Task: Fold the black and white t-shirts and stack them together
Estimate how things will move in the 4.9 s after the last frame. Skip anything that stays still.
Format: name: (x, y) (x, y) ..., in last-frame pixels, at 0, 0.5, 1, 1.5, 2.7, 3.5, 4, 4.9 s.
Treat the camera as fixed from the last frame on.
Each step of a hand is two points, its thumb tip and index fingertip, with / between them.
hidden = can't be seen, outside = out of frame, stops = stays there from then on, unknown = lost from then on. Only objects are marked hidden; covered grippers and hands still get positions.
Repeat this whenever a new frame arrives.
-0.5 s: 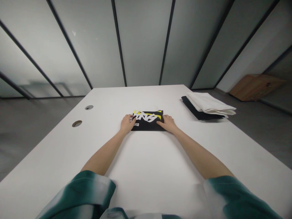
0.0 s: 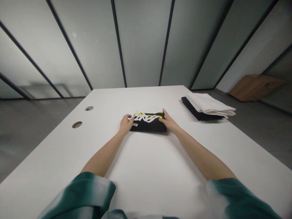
folded black printed t-shirt: (148, 122) (206, 95) (238, 72) hidden (209, 101) stops
left hand: (132, 118)/(132, 117) (133, 118)/(132, 118) (132, 118)/(132, 118) (132, 119)/(132, 118) (137, 125)/(132, 118) stops
right hand: (158, 119)/(161, 109) (218, 89)/(215, 85) (245, 76)/(247, 70) unknown

